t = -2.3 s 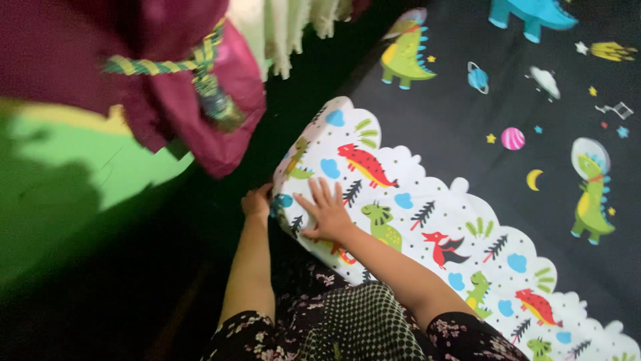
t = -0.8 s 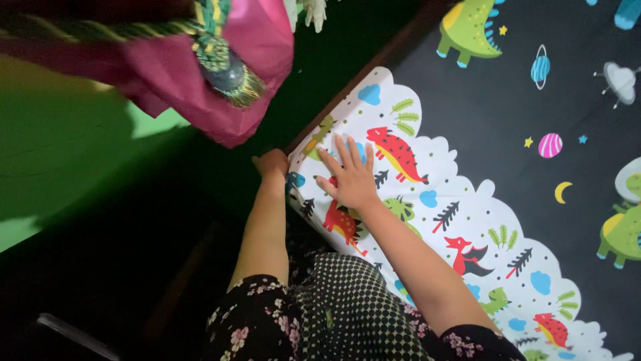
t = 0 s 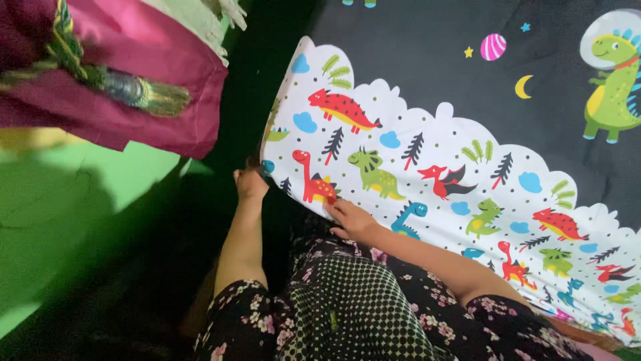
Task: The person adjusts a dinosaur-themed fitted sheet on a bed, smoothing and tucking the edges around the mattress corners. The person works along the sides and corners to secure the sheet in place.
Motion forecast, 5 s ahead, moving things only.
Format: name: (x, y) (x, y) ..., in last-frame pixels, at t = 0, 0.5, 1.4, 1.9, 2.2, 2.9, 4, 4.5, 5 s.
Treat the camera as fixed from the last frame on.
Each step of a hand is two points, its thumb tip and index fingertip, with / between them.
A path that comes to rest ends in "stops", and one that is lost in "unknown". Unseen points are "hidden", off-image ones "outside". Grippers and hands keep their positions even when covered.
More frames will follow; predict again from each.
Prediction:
dinosaur-print fitted sheet: (471, 130) (470, 153) (458, 162) (471, 178) (466, 185) (458, 185) (457, 182) (454, 179) (454, 177)
left hand: (271, 174)/(265, 174) (264, 169)/(267, 172) (341, 215)/(353, 204) (342, 214)/(342, 210) (341, 210)/(340, 205) (364, 216)/(351, 216) (353, 222)/(356, 217) (326, 221)/(344, 207) (327, 212)/(332, 205)
right hand: (329, 230)/(326, 208) (337, 248)/(334, 224) (376, 224)/(377, 214) (392, 230)/(391, 227) (400, 230)/(399, 225) (404, 227)/(403, 233) (371, 212)/(371, 219) (373, 216)/(372, 221) (339, 224)/(336, 207)

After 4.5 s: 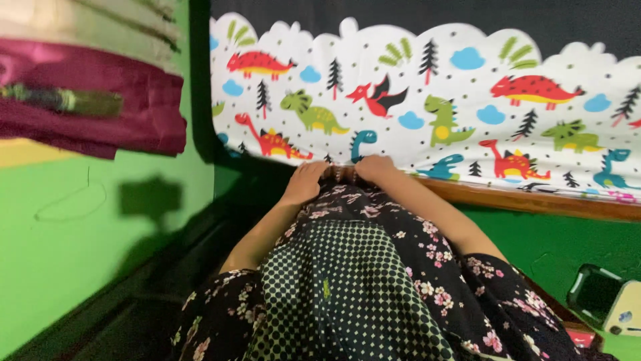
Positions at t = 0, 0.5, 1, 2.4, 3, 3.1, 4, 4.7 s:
dinosaur-print fitted sheet: (426, 90) (424, 88) (422, 93) (411, 98) (411, 101) (412, 105) (420, 95) (465, 105)
left hand: (315, 181)/(327, 162) (318, 174)/(321, 166) (316, 186)/(325, 170) (241, 158)/(244, 160) (275, 181)/(275, 182) (283, 188)/(283, 178) (284, 200)/(288, 179) (273, 169)/(259, 150)
right hand: (359, 161)/(365, 168) (328, 179)/(323, 166) (331, 189)/(328, 171) (314, 210)/(307, 190) (319, 204)/(305, 189) (320, 207)/(305, 188) (308, 130)/(300, 108) (368, 158)/(371, 136)

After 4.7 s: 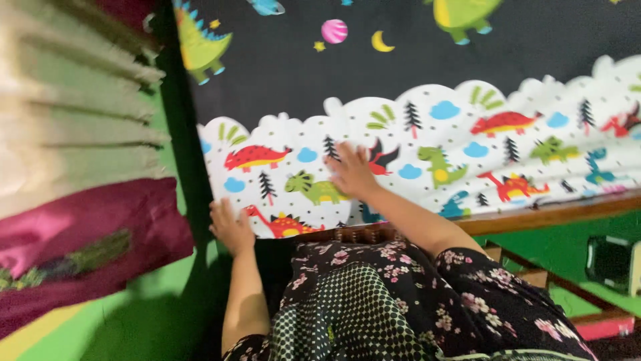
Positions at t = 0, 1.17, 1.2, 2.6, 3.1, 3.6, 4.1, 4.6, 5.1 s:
dinosaur-print fitted sheet: (401, 105) (373, 89) (375, 88) (487, 66) (484, 77) (497, 85) (485, 98) (490, 102) (493, 109)
left hand: (244, 213)/(225, 199) (330, 205)/(328, 202) (331, 205)/(329, 202) (466, 177)/(465, 172) (478, 174)/(471, 169) (463, 166)/(458, 165) (462, 170)/(452, 163) (456, 166)/(451, 164) (459, 172)/(452, 172)
right hand: (330, 177)/(324, 157) (464, 175)/(461, 175) (466, 174)/(462, 174) (521, 169)/(519, 155) (525, 151)/(525, 145) (537, 148)/(535, 140) (506, 151)/(501, 147) (530, 157)/(522, 145) (525, 160)/(528, 156)

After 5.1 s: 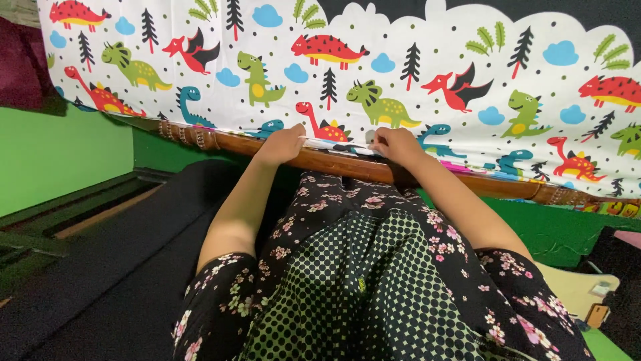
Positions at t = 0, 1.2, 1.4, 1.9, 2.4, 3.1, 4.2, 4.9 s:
dinosaur-print fitted sheet: (356, 80) (360, 85) (361, 85) (358, 84) (363, 83) (352, 61) (329, 52) (324, 40)
left hand: (303, 139)/(301, 138) (332, 138)/(319, 146) (331, 139)/(319, 149) (318, 137)/(303, 153) (313, 131)/(310, 144) (247, 128)/(246, 135) (195, 136)/(200, 133) (203, 144)/(213, 136)
right hand: (374, 149)/(379, 146) (355, 153)/(376, 156) (343, 148)/(360, 158) (339, 149)/(355, 161) (322, 145)/(334, 154) (254, 134)/(263, 135) (236, 147)/(235, 138) (240, 174)/(239, 141)

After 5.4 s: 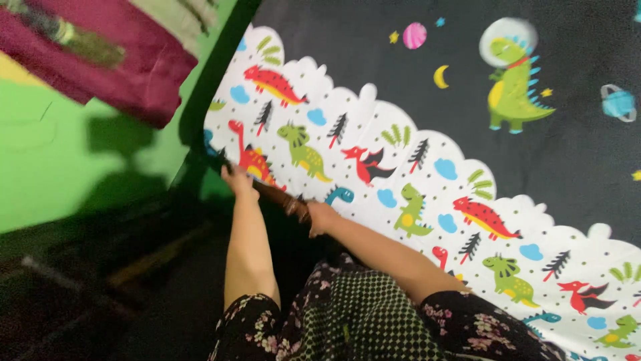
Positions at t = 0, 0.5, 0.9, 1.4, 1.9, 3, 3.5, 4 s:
dinosaur-print fitted sheet: (456, 145) (467, 142) (456, 141) (440, 145) (481, 155) (506, 162) (522, 199) (536, 192)
left hand: (238, 163)/(227, 162) (228, 155)/(229, 154) (227, 151)/(222, 151) (233, 156)/(214, 147) (256, 186)/(253, 188) (443, 249)/(442, 245) (493, 303)/(488, 297) (511, 327)/(505, 318)
right hand: (311, 239)/(310, 215) (310, 234)/(312, 214) (308, 231)/(311, 213) (308, 239)/(309, 218) (442, 245)/(437, 235) (574, 341)/(562, 335) (521, 318)/(519, 316) (534, 328)/(532, 328)

